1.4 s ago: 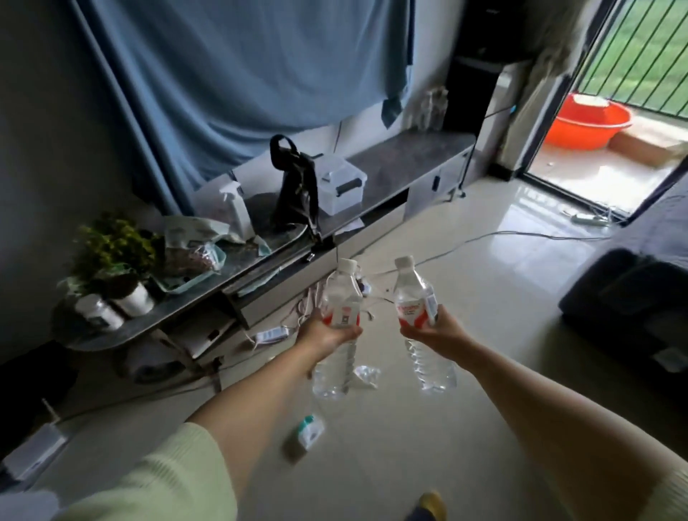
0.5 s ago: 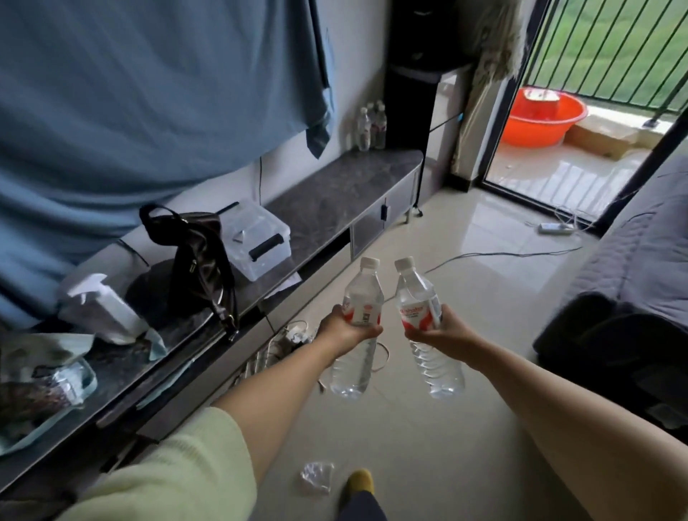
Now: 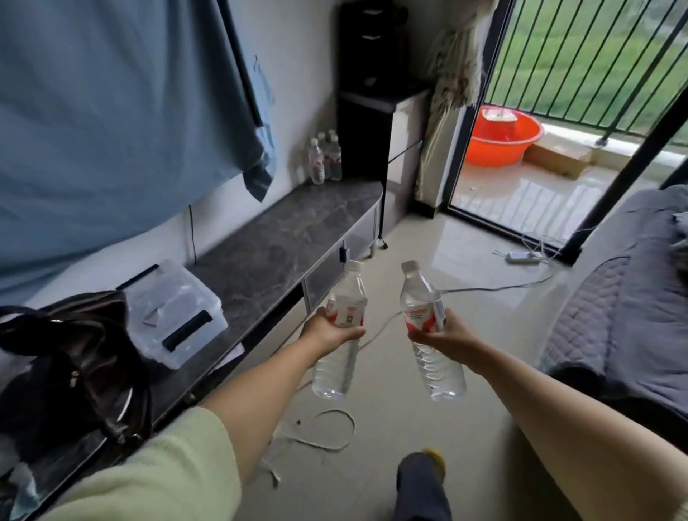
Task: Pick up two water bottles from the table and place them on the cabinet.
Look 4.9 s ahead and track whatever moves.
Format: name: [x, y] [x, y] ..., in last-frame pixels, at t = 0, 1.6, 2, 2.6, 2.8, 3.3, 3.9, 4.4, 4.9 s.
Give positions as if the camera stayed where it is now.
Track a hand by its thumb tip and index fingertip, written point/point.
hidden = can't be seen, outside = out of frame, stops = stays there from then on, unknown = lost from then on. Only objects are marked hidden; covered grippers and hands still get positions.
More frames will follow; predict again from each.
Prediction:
clear water bottle with red label: [341, 329] [339, 137] [335, 148] [331, 161] [330, 162] [335, 152] [335, 152] [335, 152] hidden
clear water bottle with red label: [431, 330] [372, 133] [356, 140] [348, 150] [350, 154] [351, 143] [351, 143] [351, 143] hidden
left hand: [366, 330]/[347, 318] [350, 131]/[338, 137] [343, 148]/[333, 150] [338, 160]/[327, 160] [338, 162]/[327, 161] [339, 153]/[325, 156] [336, 132]/[325, 133] [350, 148]/[336, 153] [366, 186]/[351, 196]
right hand: [407, 335]/[413, 327] [365, 134]/[373, 134] [351, 143]/[355, 142] [343, 155]/[347, 153] [347, 161]/[348, 158] [353, 146]/[358, 142] [352, 128]/[348, 129] [354, 141]/[347, 145] [348, 180]/[337, 186]

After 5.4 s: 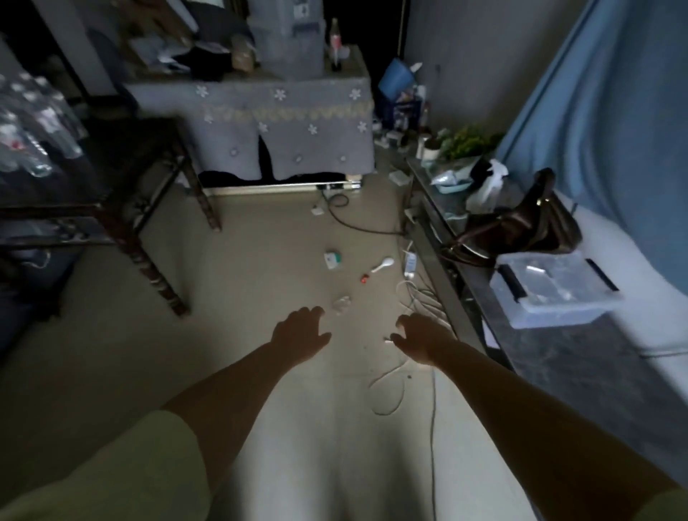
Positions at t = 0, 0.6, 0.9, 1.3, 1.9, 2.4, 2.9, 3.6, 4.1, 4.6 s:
clear water bottle with red label: [26, 147] [26, 147] [26, 147] [26, 147] [26, 147] [26, 147] outside [23, 136] [70, 117] [173, 114]
clear water bottle with red label: [57, 128] [57, 128] [57, 128] [57, 128] [57, 128] [57, 128] [29, 131] [43, 126] [110, 107] [209, 108]
left hand: [330, 331]/[320, 311] [220, 241]/[207, 235] [181, 228]/[170, 227] [118, 190]/[108, 190] [84, 159]/[72, 164] [37, 171]/[22, 181] [20, 156]/outside [46, 151]/[27, 158] [89, 128]/[82, 132] [182, 121]/[182, 123]
right hand: [390, 332]/[398, 323] [279, 222]/[285, 220] [230, 205]/[236, 205] [174, 172]/[181, 174] [127, 136]/[135, 139] [71, 143]/[76, 146] [38, 152]/[38, 142] [52, 143]/[51, 138] [114, 124]/[119, 119] [206, 121]/[223, 118]

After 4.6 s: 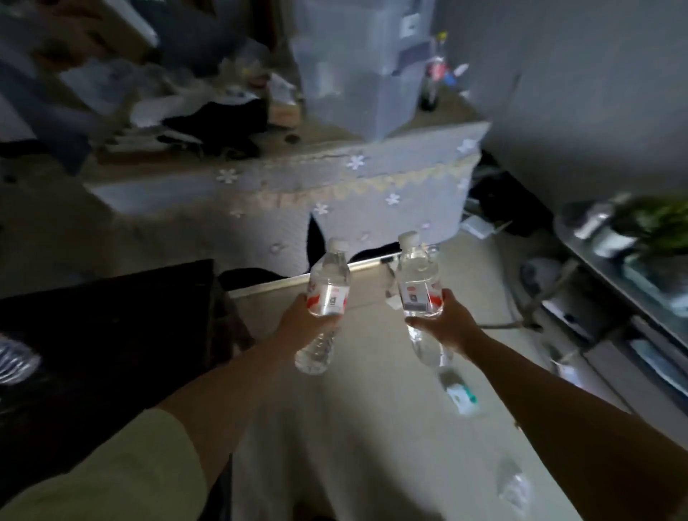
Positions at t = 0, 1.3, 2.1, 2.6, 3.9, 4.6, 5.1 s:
clear water bottle with red label: [325, 307] outside hidden hidden hidden hidden hidden
clear water bottle with red label: [424, 301] outside hidden hidden hidden hidden hidden
left hand: [344, 322]/[330, 309] outside unknown
right hand: [404, 322]/[425, 297] outside unknown

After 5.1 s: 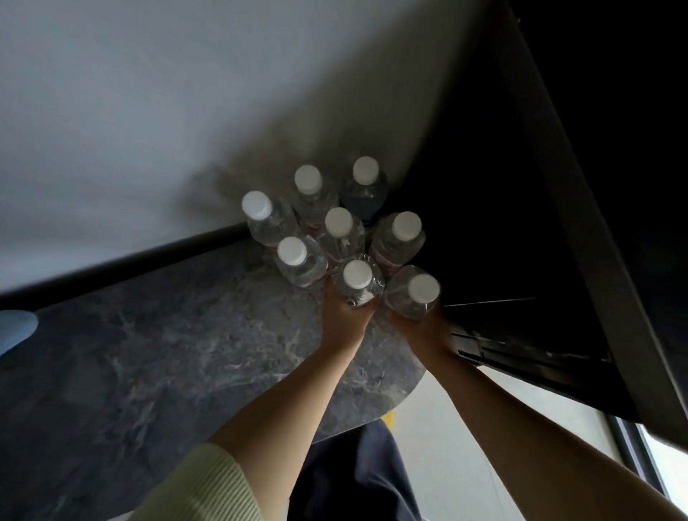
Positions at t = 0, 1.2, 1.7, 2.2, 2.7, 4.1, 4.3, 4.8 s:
clear water bottle with red label: [358, 283] [340, 251] stops
clear water bottle with red label: [413, 294] [386, 262] stops
left hand: [378, 298]/[341, 274] [3, 456]/outside outside unknown
right hand: [386, 313]/[413, 284] [199, 355]/[208, 272] outside unknown

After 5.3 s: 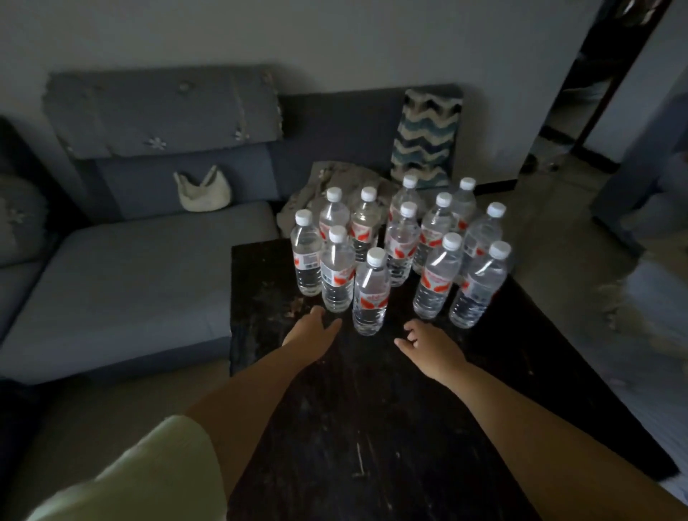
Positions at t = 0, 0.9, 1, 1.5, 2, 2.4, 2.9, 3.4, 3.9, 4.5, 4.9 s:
clear water bottle with red label: [338, 271] [336, 277] [336, 287] [348, 329] [544, 423] outside hidden hidden hidden hidden hidden
clear water bottle with red label: [371, 292] [378, 289] [382, 293] [424, 348] [671, 514] outside hidden hidden hidden hidden hidden
left hand: [339, 321]/[322, 313] [355, 292]/[331, 279] [356, 301]/[333, 289] [366, 341]/[350, 332] [555, 450]/[532, 416] outside unknown
right hand: [395, 338]/[406, 324] [362, 314]/[373, 288] [366, 317]/[378, 291] [405, 363]/[421, 340] [617, 511]/[663, 503] outside unknown

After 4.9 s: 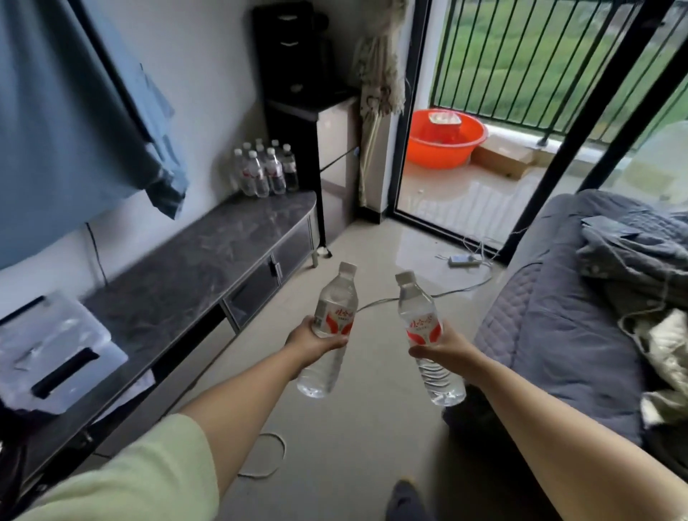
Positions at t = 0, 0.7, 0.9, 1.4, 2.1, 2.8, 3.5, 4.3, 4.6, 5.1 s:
clear water bottle with red label: [328, 331] [316, 223] [293, 203] [241, 180] [235, 178] [237, 191] [232, 163] [232, 163] [232, 163] hidden
clear water bottle with red label: [429, 339] [373, 196] [342, 182] [287, 163] [254, 177] [250, 187] [247, 184] [247, 184] hidden hidden
left hand: [349, 342]/[329, 330] [332, 218]/[323, 217] [307, 197]/[300, 197] [252, 172]/[242, 179] [244, 177]/[233, 175] [241, 185]/[233, 188] [235, 160]/[223, 159] [222, 134]/[210, 142] [224, 146]/[209, 155] [227, 213]/[219, 231]
right hand: [408, 358]/[416, 342] [365, 201]/[365, 195] [336, 188]/[334, 179] [278, 167]/[285, 160] [245, 178]/[252, 172] [240, 185]/[249, 182] [249, 160]/[257, 151] [242, 127]/[241, 130] [236, 139]/[232, 142] [221, 197]/[208, 203]

